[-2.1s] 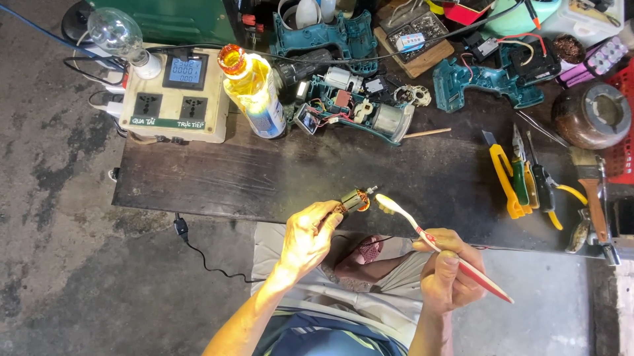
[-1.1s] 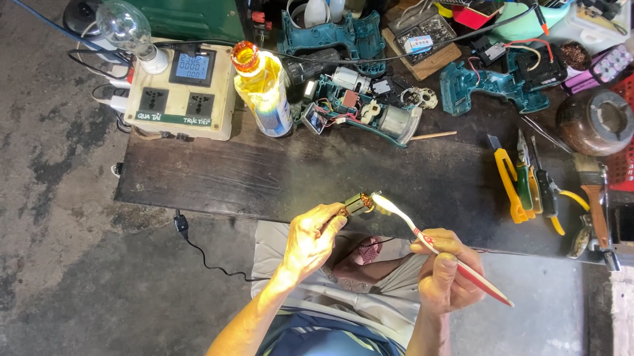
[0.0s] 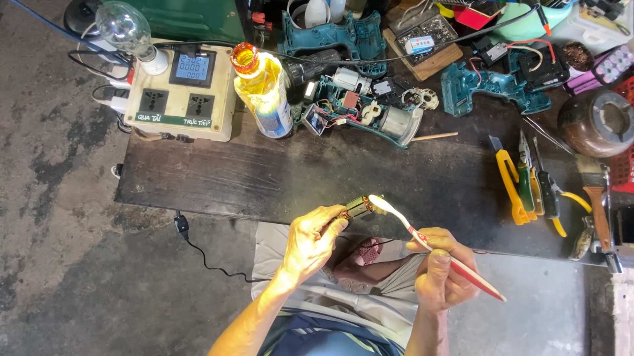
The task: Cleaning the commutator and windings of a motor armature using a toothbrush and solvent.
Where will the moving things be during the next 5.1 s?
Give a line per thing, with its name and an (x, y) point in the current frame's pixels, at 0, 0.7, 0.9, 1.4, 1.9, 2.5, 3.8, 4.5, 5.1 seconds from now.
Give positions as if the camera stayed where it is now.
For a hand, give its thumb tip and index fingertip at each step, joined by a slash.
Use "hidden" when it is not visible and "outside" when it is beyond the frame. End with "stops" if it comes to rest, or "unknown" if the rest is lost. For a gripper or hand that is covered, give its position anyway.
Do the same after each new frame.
red and white toothbrush: (435, 250) (434, 251) (434, 251) (431, 253) (429, 253) (424, 252) (422, 253) (423, 250) (423, 241)
right hand: (440, 253)/(433, 240) (439, 253)/(429, 241) (438, 254)/(433, 241) (431, 255)/(418, 246) (430, 255)/(417, 245) (424, 253)/(411, 244) (422, 256)/(414, 244) (428, 255)/(416, 241) (432, 242)/(425, 232)

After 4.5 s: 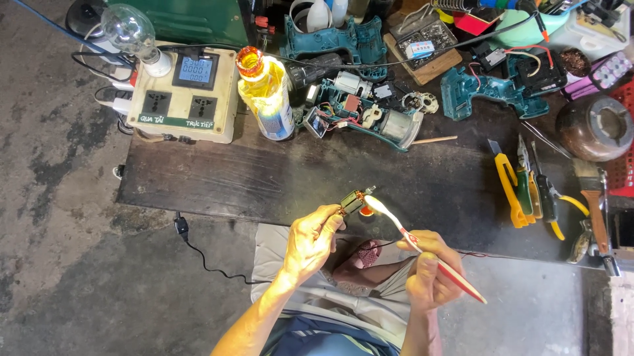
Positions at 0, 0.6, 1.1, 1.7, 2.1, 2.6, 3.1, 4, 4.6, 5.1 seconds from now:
red and white toothbrush: (423, 251) (423, 242) (428, 244) (441, 250) (420, 247) (421, 251) (449, 257) (434, 254) stops
left hand: (339, 216)/(345, 217) (338, 215)/(345, 216) (338, 215)/(345, 218) (335, 215)/(344, 215) (334, 223)/(348, 227) (336, 225)/(348, 237) stops
right hand: (427, 255)/(416, 242) (432, 243)/(425, 233) (439, 247)/(432, 236) (450, 250)/(443, 244) (421, 245)/(414, 238) (422, 250)/(412, 242) (456, 258)/(447, 247) (439, 257)/(427, 245) stops

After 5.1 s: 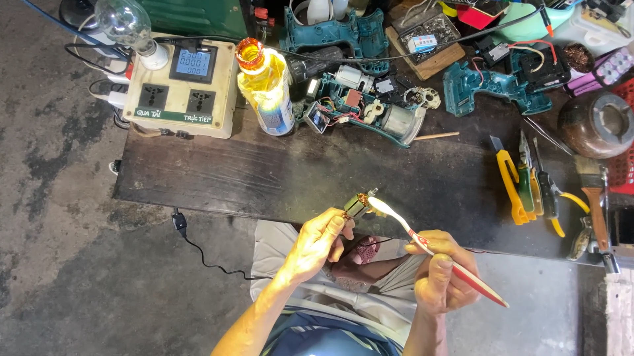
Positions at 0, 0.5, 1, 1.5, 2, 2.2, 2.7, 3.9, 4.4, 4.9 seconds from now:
small motor armature with copper windings: (356, 206) (354, 206) (353, 204) (352, 204) (353, 205) (353, 205) (354, 206) (364, 230) (367, 229) (347, 215)
red and white toothbrush: (435, 254) (436, 255) (434, 253) (435, 252) (434, 250) (431, 250) (431, 252) (404, 214) (410, 217) (436, 226)
left hand: (340, 218)/(350, 231) (339, 218)/(349, 234) (338, 217)/(348, 236) (339, 218)/(349, 235) (338, 218)/(349, 235) (339, 218)/(351, 234) (339, 219)/(350, 232) (347, 234)/(355, 253) (349, 236)/(355, 236) (338, 231)/(339, 221)
right hand: (442, 256)/(426, 244) (445, 259)/(433, 245) (444, 258)/(433, 246) (445, 256)/(430, 244) (445, 253)/(437, 244) (440, 252)/(433, 241) (438, 255)/(423, 243) (383, 224)/(400, 217) (392, 223)/(405, 217) (426, 228)/(439, 215)

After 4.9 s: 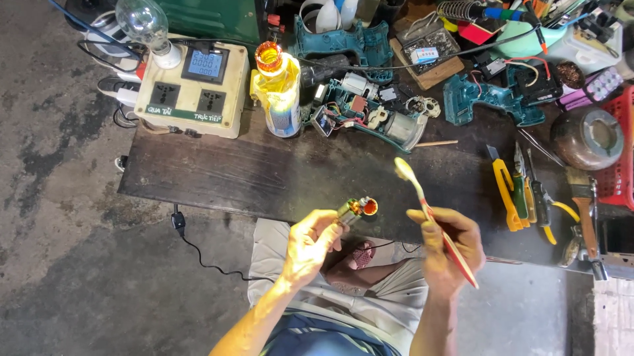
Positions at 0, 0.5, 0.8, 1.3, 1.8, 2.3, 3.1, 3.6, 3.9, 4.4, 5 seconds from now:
small motor armature with copper windings: (349, 212) (351, 206) (339, 197) (323, 194) (341, 189) (366, 171) (391, 196) (385, 200) (383, 201) stops
red and white toothbrush: (435, 222) (427, 240) (429, 239) (422, 232) (418, 234) (432, 233) (447, 244) (448, 237) (447, 235) (444, 237) (441, 238)
left hand: (340, 227)/(341, 218) (338, 221)/(339, 212) (319, 211)/(315, 197) (313, 204)/(316, 194) (329, 189)/(330, 180) (348, 163)/(343, 165) (372, 186)/(368, 187) (369, 187)/(365, 190) (365, 188)/(363, 193) (364, 192)/(362, 197) (366, 195)/(363, 198)
right hand: (426, 224)/(437, 213) (422, 240)/(427, 231) (430, 239)/(429, 230) (415, 230)/(417, 223) (411, 231)/(410, 226) (434, 232)/(430, 226) (452, 242)/(450, 234) (453, 235)/(449, 229) (450, 233)/(446, 227) (445, 235)/(444, 231) (440, 236)/(439, 231)

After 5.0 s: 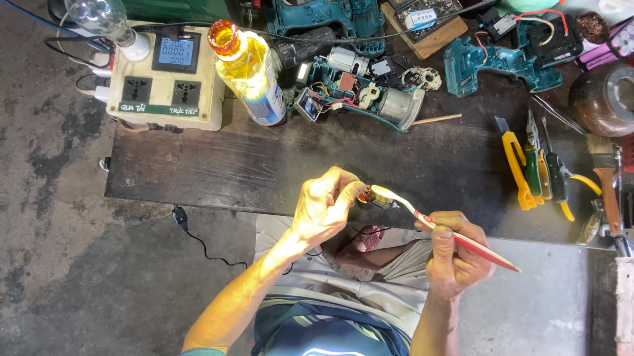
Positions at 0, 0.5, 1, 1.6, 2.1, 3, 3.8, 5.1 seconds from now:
small motor armature with copper windings: (378, 197) (378, 199) (378, 200) (381, 194) (378, 186) (376, 177) (380, 189) (379, 193)
red and white toothbrush: (442, 229) (446, 232) (446, 230) (451, 235) (456, 252) (421, 235) (445, 235) (446, 237)
left hand: (359, 186)/(357, 189) (360, 186)/(357, 190) (361, 188)/(358, 189) (366, 180)/(362, 183) (368, 171)/(362, 174) (362, 161)/(357, 166) (371, 169)/(362, 180) (368, 173)/(360, 182)
right hand: (441, 227)/(440, 222) (445, 228)/(445, 222) (445, 226)/(445, 220) (450, 230)/(448, 226) (454, 251)/(442, 247) (413, 229)/(416, 224) (445, 231)/(445, 226) (444, 232)/(446, 230)

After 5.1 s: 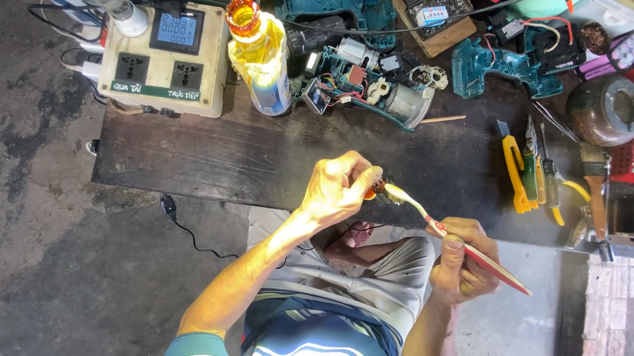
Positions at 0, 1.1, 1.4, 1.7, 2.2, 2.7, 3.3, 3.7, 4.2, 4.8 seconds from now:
red and white toothbrush: (453, 238) (463, 240) (462, 240) (459, 237) (464, 237) (467, 236) (465, 233) (461, 236) (456, 234) (463, 239)
right hand: (452, 233)/(453, 231) (462, 234)/(461, 230) (461, 234)/(460, 231) (457, 232)/(459, 229) (463, 231)/(462, 229) (468, 231)/(464, 227) (466, 229)/(464, 224) (463, 234)/(456, 226) (456, 229)/(455, 224) (464, 234)/(451, 232)

